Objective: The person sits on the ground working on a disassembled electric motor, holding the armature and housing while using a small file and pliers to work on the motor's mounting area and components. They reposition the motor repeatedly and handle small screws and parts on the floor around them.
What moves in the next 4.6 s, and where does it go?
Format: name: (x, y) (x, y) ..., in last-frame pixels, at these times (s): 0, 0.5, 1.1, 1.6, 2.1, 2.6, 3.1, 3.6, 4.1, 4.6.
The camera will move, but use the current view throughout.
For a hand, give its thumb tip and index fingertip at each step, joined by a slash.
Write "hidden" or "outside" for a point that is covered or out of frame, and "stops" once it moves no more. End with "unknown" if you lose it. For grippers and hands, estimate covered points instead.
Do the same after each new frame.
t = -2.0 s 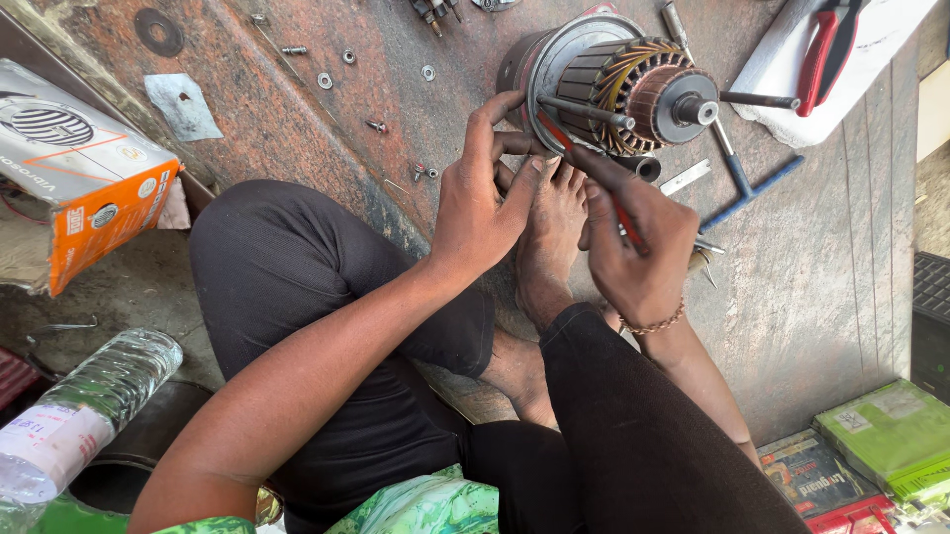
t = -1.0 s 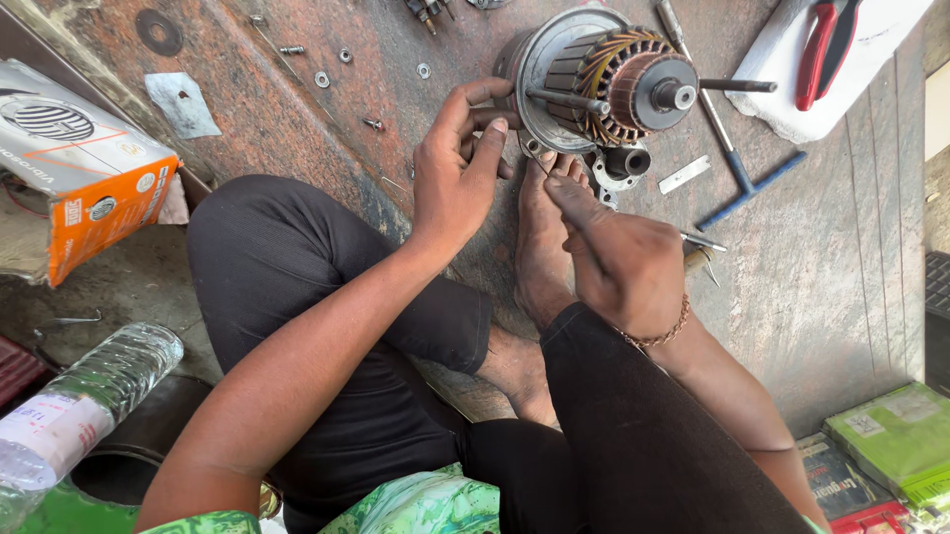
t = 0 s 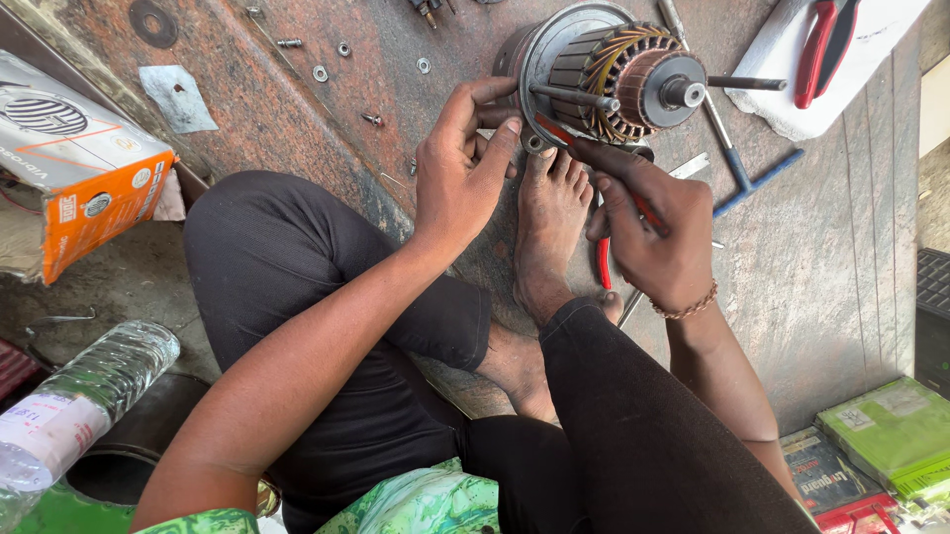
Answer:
red hacksaw blade: (607, 178) (541, 177) (600, 190) (598, 186) (599, 187) (599, 188) (599, 184) (598, 184) (604, 199) (595, 183)
right hand: (605, 180)/(585, 149) (560, 227)/(529, 180) (607, 211)/(583, 167) (589, 194)/(574, 155) (589, 194)/(576, 155) (590, 194)/(576, 154) (589, 194)/(577, 153) (589, 196)/(576, 156) (591, 196)/(563, 156) (593, 187)/(574, 156)

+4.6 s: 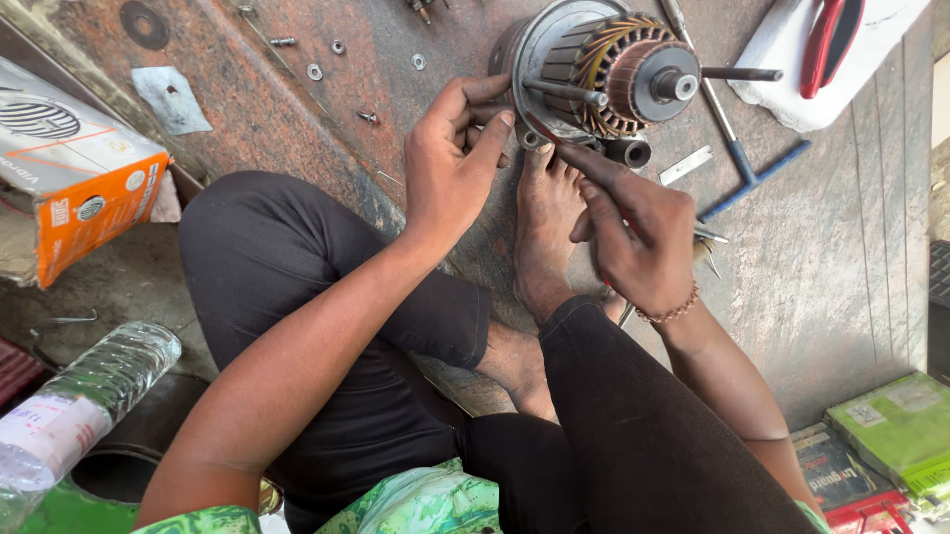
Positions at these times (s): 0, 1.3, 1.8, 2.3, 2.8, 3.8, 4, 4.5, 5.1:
red hacksaw blade: (591, 179) (584, 171) (573, 163) (594, 185) (594, 183) (601, 188) stops
right hand: (589, 183)/(569, 151) (582, 181)/(565, 137) (574, 173)/(554, 130) (585, 193)/(571, 149) (589, 192)/(574, 150) (595, 187)/(569, 145) (602, 179)/(570, 140) (593, 191)/(583, 143) (592, 189)/(579, 145)

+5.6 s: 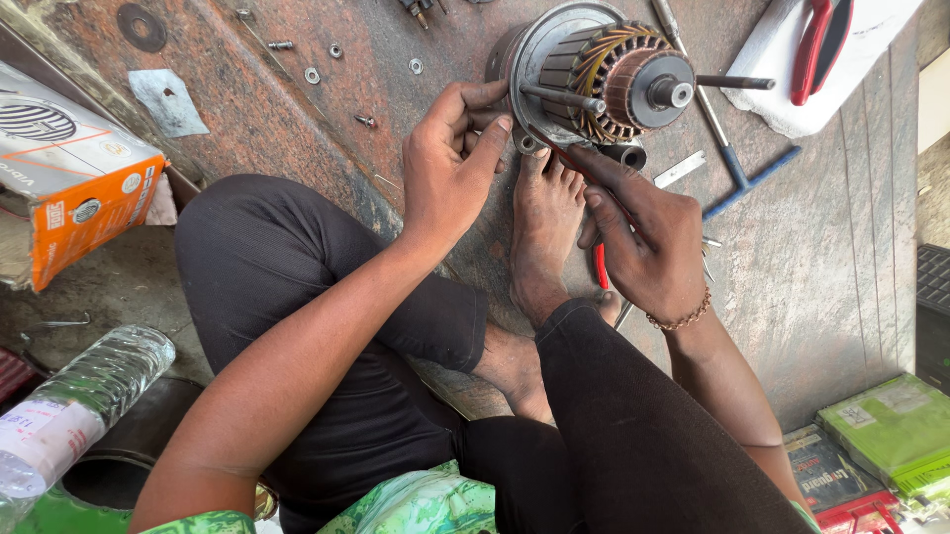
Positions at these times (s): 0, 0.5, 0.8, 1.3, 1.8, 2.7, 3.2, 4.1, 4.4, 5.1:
red hacksaw blade: (601, 191) (597, 181) (605, 187) (603, 197) (600, 200) (608, 201) (609, 202) (608, 201) (609, 198) (621, 190)
right hand: (589, 194)/(577, 148) (599, 184)/(576, 142) (592, 189)/(569, 145) (594, 194)/(575, 151) (598, 197)/(572, 150) (600, 198)/(576, 156) (600, 196)/(577, 157) (598, 199)/(576, 158) (601, 197)/(578, 156) (619, 191)/(594, 156)

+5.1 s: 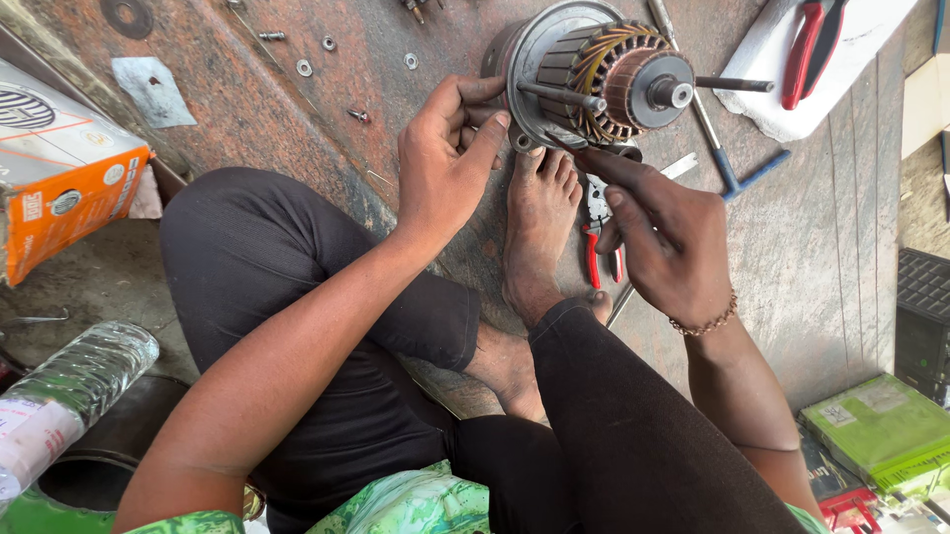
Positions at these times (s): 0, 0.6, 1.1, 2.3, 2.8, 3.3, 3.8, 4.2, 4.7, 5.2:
red hacksaw blade: (617, 190) (612, 191) (608, 203) (602, 200) (627, 197) (627, 196) (624, 198) (629, 194) (630, 195) (622, 196)
right hand: (616, 191)/(591, 155) (606, 194)/(583, 154) (609, 197)/(579, 148) (613, 203)/(579, 161) (616, 192)/(591, 158) (619, 192)/(593, 157) (620, 194)/(591, 155) (617, 186)/(593, 156) (614, 187)/(595, 157) (639, 191)/(588, 160)

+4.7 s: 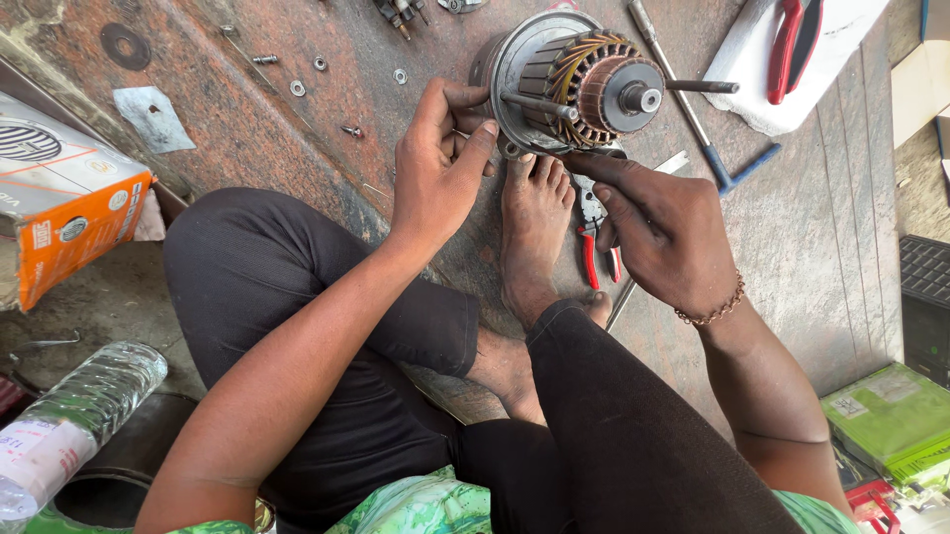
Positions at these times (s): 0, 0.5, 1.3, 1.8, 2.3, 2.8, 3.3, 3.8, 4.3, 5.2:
red hacksaw blade: (617, 196) (611, 198) (607, 197) (625, 200) (621, 157) (632, 146) (634, 141) (620, 157) (580, 198) (619, 210)
left hand: (493, 125)/(484, 98) (491, 126)/(484, 99) (482, 122)/(479, 93) (488, 123)/(479, 93) (496, 124)/(479, 96) (499, 127)/(481, 99) (497, 127)/(481, 99) (497, 126)/(482, 98) (512, 136)/(475, 89) (527, 137)/(495, 72)
right hand: (602, 189)/(581, 161) (627, 191)/(575, 164) (608, 199)/(564, 168) (610, 203)/(597, 160) (604, 158)/(609, 146) (617, 148)/(619, 136) (625, 140)/(620, 130) (628, 160)/(608, 152) (595, 217)/(580, 202) (609, 194)/(599, 183)

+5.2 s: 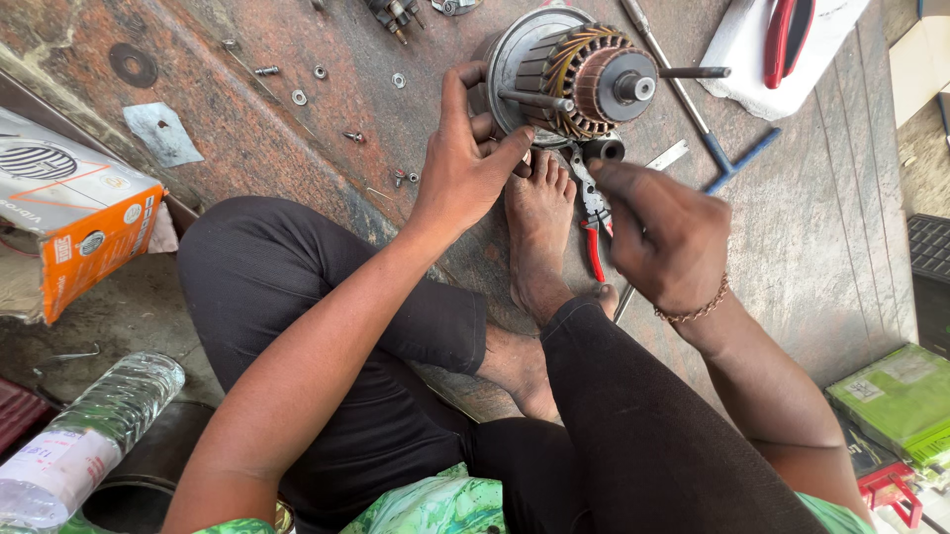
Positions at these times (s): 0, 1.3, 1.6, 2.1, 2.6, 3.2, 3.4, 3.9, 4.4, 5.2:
motor armature with metal housing: (564, 80) (565, 84) (552, 80) (541, 80) (548, 85) (539, 86) (539, 84) (543, 87) (550, 91) (555, 92)
red hacksaw blade: (620, 200) (697, 206) (664, 216) (627, 138) (609, 186) (619, 212) (604, 212) (600, 214) (573, 182) (573, 158)
left hand: (526, 134)/(491, 71) (561, 187)/(556, 141) (535, 181)/(551, 145) (537, 161)/(546, 131) (512, 155)/(526, 126) (502, 151)/(514, 123) (503, 150)/(508, 120) (510, 152)/(510, 136) (507, 171)/(522, 144) (521, 181)/(517, 157)
right hand: (610, 185)/(599, 175) (701, 204)/(695, 191) (663, 225)/(657, 215) (597, 134)/(594, 108) (617, 187)/(578, 145) (633, 224)/(628, 197) (613, 227)/(618, 213) (605, 219)/(605, 214) (571, 192)/(583, 174) (583, 171)/(591, 157)

